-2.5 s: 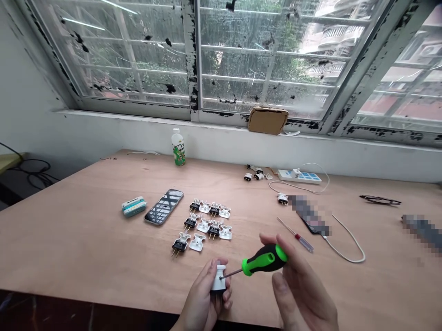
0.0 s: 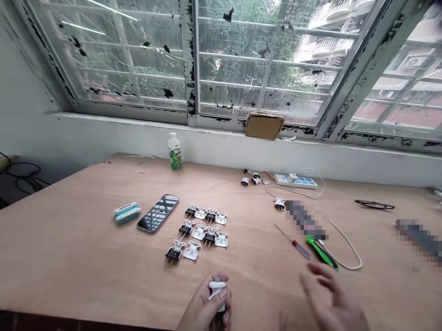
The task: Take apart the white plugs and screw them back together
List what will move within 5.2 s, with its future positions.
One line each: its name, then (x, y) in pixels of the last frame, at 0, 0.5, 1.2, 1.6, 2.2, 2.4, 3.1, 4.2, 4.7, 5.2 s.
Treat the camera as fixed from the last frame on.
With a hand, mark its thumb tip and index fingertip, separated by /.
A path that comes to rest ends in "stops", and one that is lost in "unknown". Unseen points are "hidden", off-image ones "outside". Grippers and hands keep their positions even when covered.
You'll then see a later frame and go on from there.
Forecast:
white plug body with black pronged base: (218, 305) (222, 313) (227, 324) (225, 313) (210, 284) stops
white plug cover: (218, 292) (224, 303) (234, 320) (236, 307) (243, 271) (238, 263) (232, 257) stops

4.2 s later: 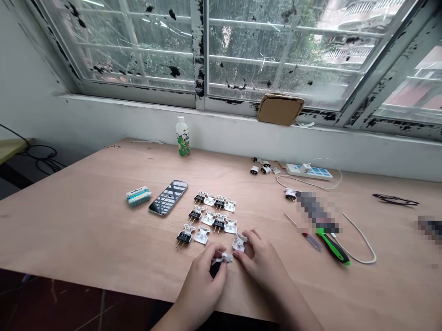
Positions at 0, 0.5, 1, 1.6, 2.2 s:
white plug body with black pronged base: (219, 264) (221, 263) (220, 264) (224, 277) (219, 254)
left hand: (226, 260)/(229, 253) (228, 261)/(232, 253) (227, 261)/(231, 250) (225, 281)/(232, 273) (221, 261)/(219, 252)
right hand: (240, 252)/(238, 238) (250, 240)/(243, 229) (246, 242)/(238, 226) (234, 264)/(235, 276) (235, 244)/(227, 241)

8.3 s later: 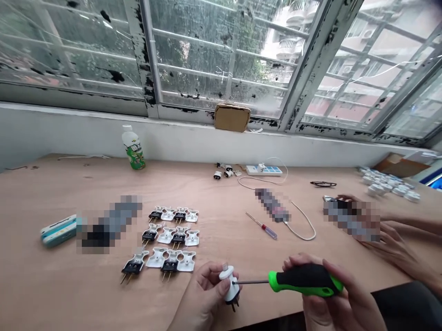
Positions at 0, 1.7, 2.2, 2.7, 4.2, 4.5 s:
white plug body with black pronged base: (231, 292) (233, 289) (233, 291) (233, 289) (232, 280) (232, 280)
white plug cover: (230, 282) (230, 278) (231, 280) (230, 278) (229, 271) (229, 271)
left hand: (230, 277)/(225, 268) (228, 274)/(227, 264) (229, 274)/(229, 265) (229, 273)/(228, 264) (230, 272)/(225, 255) (229, 273)/(224, 255)

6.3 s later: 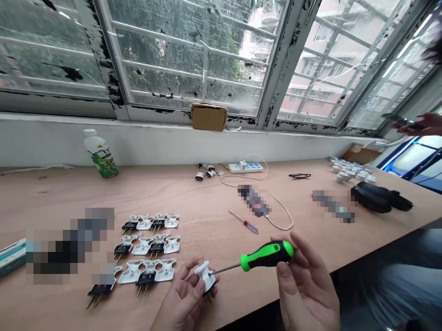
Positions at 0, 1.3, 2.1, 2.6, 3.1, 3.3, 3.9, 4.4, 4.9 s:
green and black screwdriver: (262, 257) (263, 259) (263, 252) (265, 251) (268, 253) (273, 252) (281, 246) (294, 242) (297, 241)
white plug body with black pronged base: (209, 283) (207, 287) (208, 282) (208, 282) (207, 282) (205, 282) (206, 276) (206, 256) (203, 229)
white plug cover: (206, 275) (208, 276) (206, 276) (206, 277) (207, 274) (206, 274) (208, 268) (216, 250) (209, 230)
left hand: (210, 280)/(201, 260) (206, 282)/(203, 262) (207, 278)/(202, 261) (206, 278)/(203, 261) (205, 278)/(200, 261) (205, 276)/(199, 260) (208, 267)/(205, 257) (223, 253)/(215, 251) (208, 232)/(207, 234)
right hand: (278, 263)/(288, 238) (283, 265)/(293, 239) (273, 259)/(287, 234) (276, 258)/(291, 235) (280, 259)/(296, 237) (286, 255)/(303, 236) (293, 249)/(309, 231) (306, 245)/(319, 230) unknown

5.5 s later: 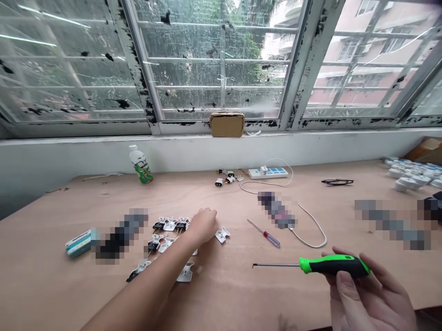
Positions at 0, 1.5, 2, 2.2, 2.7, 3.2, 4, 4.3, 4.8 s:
green and black screwdriver: (326, 266) (266, 229) (290, 233) (287, 234) (279, 231) stops
white plug cover: (222, 235) (221, 235) (218, 229) (216, 224) stops
small translucent plastic piece: (200, 270) (200, 270) (200, 270) (200, 270) (200, 270) hidden hidden (199, 215) (202, 215)
left hand: (214, 222)/(217, 220) (222, 245)/(227, 242) (220, 239)/(221, 231) (216, 232)/(221, 227) (205, 230)/(211, 234) (199, 239)/(205, 238) (192, 249)/(194, 255) (191, 248)/(193, 253) (185, 273)/(193, 271)
right hand: (338, 270)/(359, 256) (271, 228)/(283, 220) (292, 234)/(305, 235) (286, 238)/(295, 240) (271, 246)/(271, 242) (238, 258)/(236, 266) unknown

